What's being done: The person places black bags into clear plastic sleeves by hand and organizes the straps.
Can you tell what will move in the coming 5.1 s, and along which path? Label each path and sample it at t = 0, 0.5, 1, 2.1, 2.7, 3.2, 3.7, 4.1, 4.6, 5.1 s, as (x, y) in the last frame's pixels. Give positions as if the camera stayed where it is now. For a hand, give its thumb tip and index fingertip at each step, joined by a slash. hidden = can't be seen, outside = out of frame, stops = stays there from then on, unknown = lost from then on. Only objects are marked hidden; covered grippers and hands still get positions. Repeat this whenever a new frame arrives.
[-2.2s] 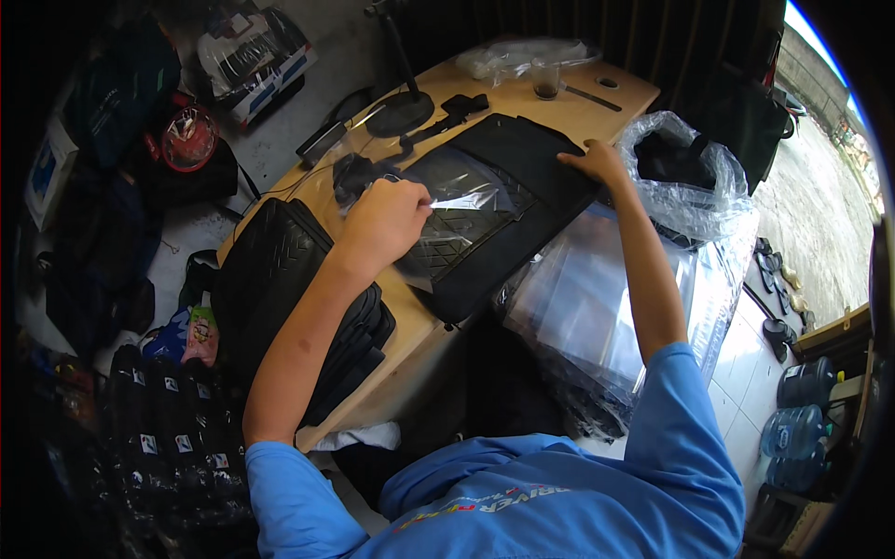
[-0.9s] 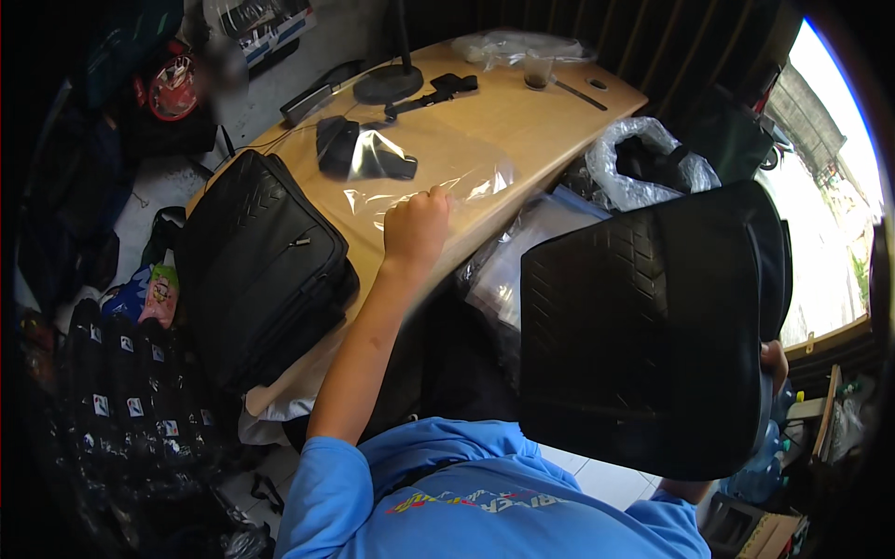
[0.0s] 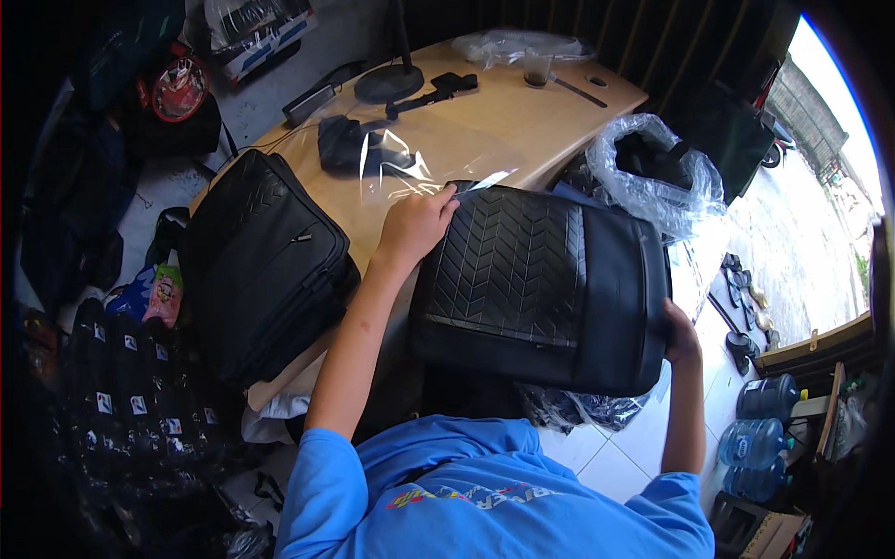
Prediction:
black chevron-patterned bag: (543, 289) (556, 268) (549, 258) (541, 265) (559, 269) (557, 250) (545, 224) (547, 238) (538, 241) (556, 217)
clear plastic sleeve: (420, 165) (412, 170) (395, 180) (398, 182) (445, 153) (416, 148) (408, 158) (441, 160) (443, 155) (437, 111)
left hand: (456, 198)/(452, 183) (445, 211)/(457, 184) (404, 246)/(396, 236) (393, 264)/(397, 246) (467, 181)/(467, 163) (528, 115)/(507, 124) (573, 104)/(557, 117) (392, 190)/(378, 181) (455, 201)/(434, 182) (484, 156)/(457, 148)
right hand: (664, 293)/(643, 289) (655, 302)/(639, 297) (646, 293)/(629, 292) (635, 309)/(623, 308) (630, 321)/(629, 299) (631, 286)/(628, 260) (628, 258)/(618, 246) (620, 296)/(601, 282) (609, 299)/(595, 288) (617, 302)/(607, 297)

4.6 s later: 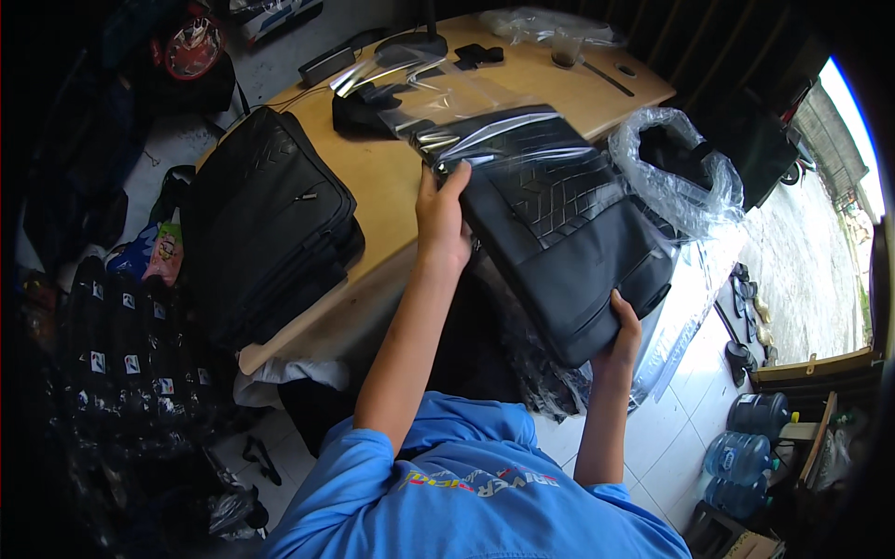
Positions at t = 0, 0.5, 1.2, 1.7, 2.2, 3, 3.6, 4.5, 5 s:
black chevron-patterned bag: (552, 224) (572, 201) (550, 170) (537, 197) (570, 216) (555, 188) (541, 179) (488, 156) (480, 149)
clear plastic sleeve: (461, 126) (459, 79) (423, 60) (427, 86) (506, 147) (460, 114) (439, 131) (464, 135) (465, 136)
left hand: (470, 173)/(450, 153) (505, 129)/(478, 118) (522, 110)/(473, 83) (475, 142)/(445, 110) (515, 89)/(521, 79) (578, 61)/(568, 58) (620, 73)/(600, 88) (598, 148)/(584, 129) (585, 146)/(581, 138)
right hand: (619, 292)/(605, 279) (627, 296)/(617, 290) (617, 285)/(605, 272) (602, 280)/(584, 269) (637, 276)/(637, 249) (626, 242)/(622, 221) (614, 210)/(612, 187) (559, 189)/(551, 177) (550, 211)/(544, 183)

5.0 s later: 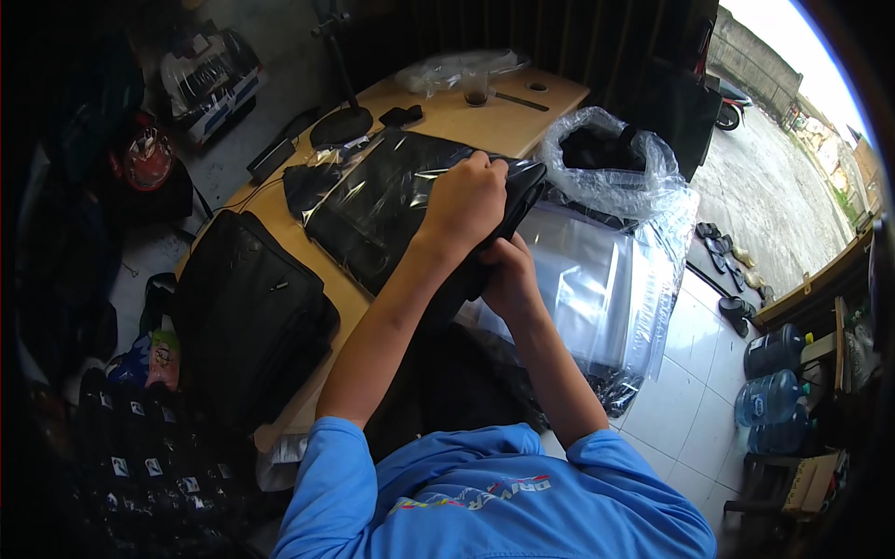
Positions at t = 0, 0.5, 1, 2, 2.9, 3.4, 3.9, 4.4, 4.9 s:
black chevron-patterned bag: (413, 207) (412, 204) (421, 191) (416, 213) (416, 219) (419, 220) (428, 218) (419, 226) (376, 235)
clear plastic sleeve: (399, 198) (412, 204) (414, 202) (421, 234) (435, 245) (436, 246) (445, 245) (433, 252) (380, 266)
left hand: (504, 175)/(498, 169) (512, 194)/(517, 184) (504, 225)/(507, 214) (468, 325)/(477, 301) (390, 322)/(387, 313) (403, 320)/(407, 318) (415, 285)/(419, 285) (418, 303)/(414, 287) (392, 272)/(363, 220)
right hand: (488, 242)/(477, 219) (472, 213)/(456, 205) (446, 214)/(445, 208) (461, 237)/(453, 216) (527, 276)/(506, 267) (556, 252)/(554, 249) (561, 251)/(556, 249) (565, 243)/(569, 228) (565, 246)/(571, 224)

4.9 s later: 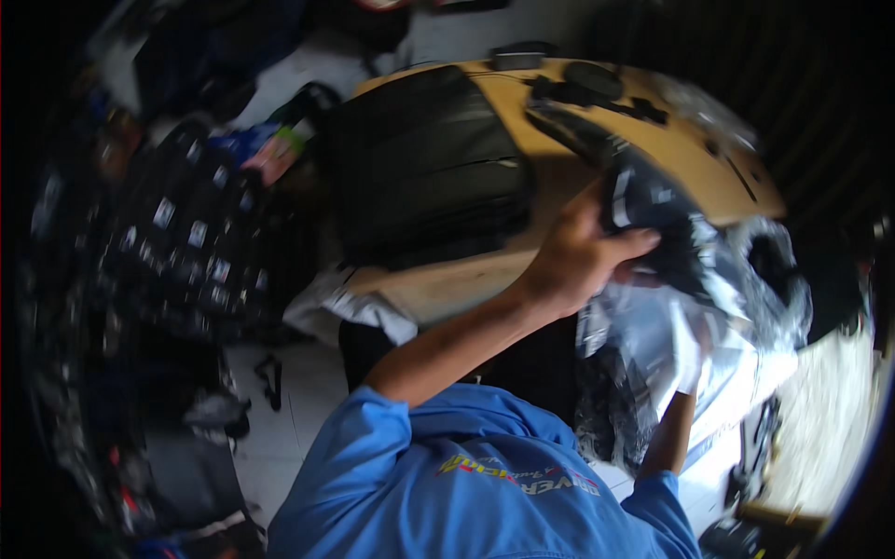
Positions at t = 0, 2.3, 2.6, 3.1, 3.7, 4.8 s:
black chevron-patterned bag: (420, 151) (420, 151) (429, 148) (453, 100) (642, 213) (639, 207)
left hand: (655, 236)/(651, 178) (306, 281)/(302, 269) (380, 238)/(379, 195) (378, 127)/(380, 99) (695, 307)/(709, 291) (667, 316)/(676, 314)
right hand: (688, 318)/(703, 305) (679, 301)/(695, 297) (679, 302)/(694, 303) (676, 310)/(691, 313) (715, 279)/(710, 270) (699, 275)/(694, 268)

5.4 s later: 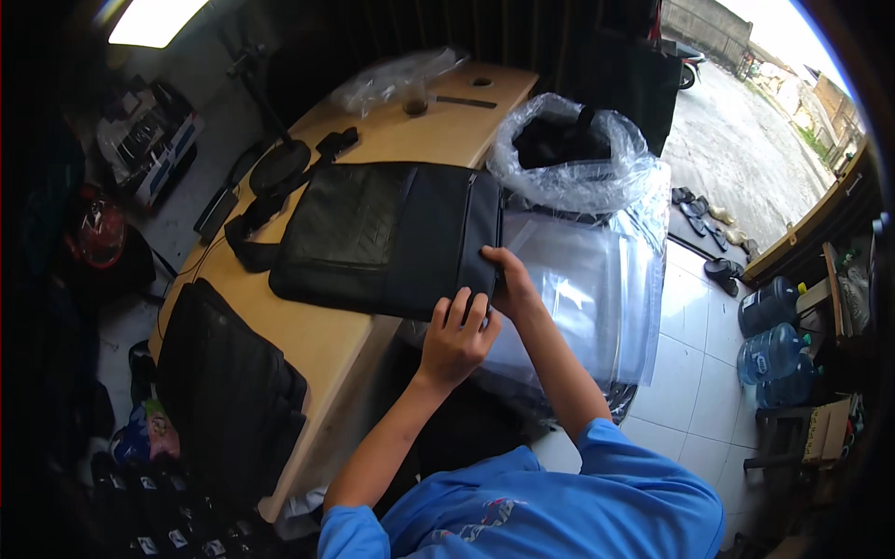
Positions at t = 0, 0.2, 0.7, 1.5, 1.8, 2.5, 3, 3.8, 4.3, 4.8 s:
black chevron-patterned bag: (389, 238) (387, 239) (388, 240) (394, 243) (426, 217) (427, 208) (417, 210) (344, 243) stops
black shoulder strap: (243, 243) (243, 243) (243, 243) (243, 243) (243, 243) (256, 277) (257, 292) (158, 299) (81, 327) (149, 369)
black shoulder strap: (324, 154) (324, 154) (324, 154) (324, 154) (324, 154) (324, 154) (324, 154) (324, 154) (281, 208) (255, 234)
left hand: (482, 317)/(485, 314) (479, 312)/(484, 305) (481, 315)/(486, 307) (360, 316)/(350, 316) (345, 321)/(338, 324) (323, 276)/(321, 265) (296, 251)/(295, 240) unknown
right hand: (482, 253)/(470, 252) (480, 247)/(464, 251) (479, 246)/(469, 250) (528, 191)/(514, 195) (556, 148)/(538, 151) (497, 127)/(491, 116) (487, 128)/(482, 118) (379, 167)/(364, 147) (258, 243)/(256, 241) (54, 397)/(41, 343)

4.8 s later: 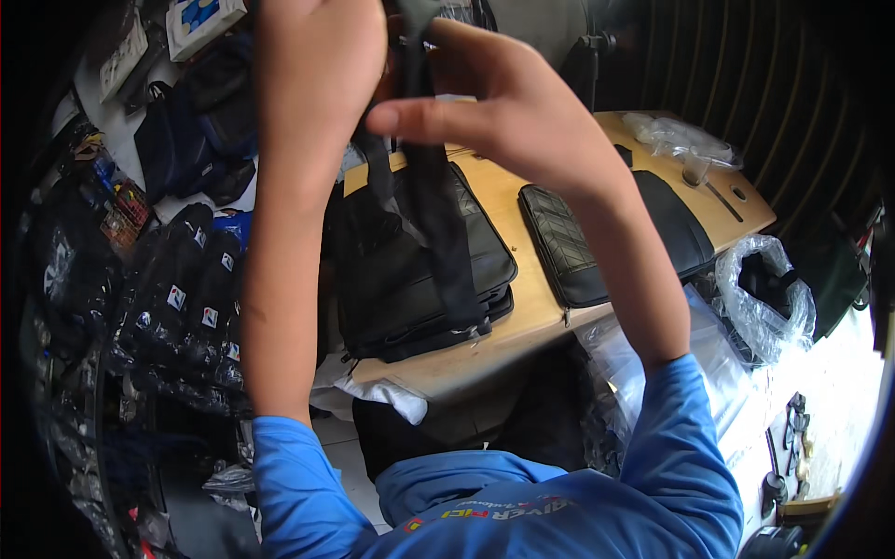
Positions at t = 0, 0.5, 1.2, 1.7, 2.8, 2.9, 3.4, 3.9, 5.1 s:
black shoulder strap: (427, 182) (523, 104) (513, 140) (515, 163) (649, 250) (650, 220) (635, 244) (674, 259) (513, 258)
black shoulder strap: (553, 173) (534, 179) (534, 179) (534, 179) (534, 179) (534, 179) (534, 179) (534, 179) hidden
left hand: outside outside outside (556, 104)/(545, 54) (518, 303)/(540, 260) (532, 322)/(548, 276) (588, 327)/(609, 308) (559, 312)/(577, 289) (548, 319)/(477, 200)
right hand: (410, 87)/(403, 47) outside outside outside (777, 217)/(780, 189) (777, 158)/(779, 123) (727, 34)/outside (836, 188)/(830, 158) (523, 284)/(472, 183)

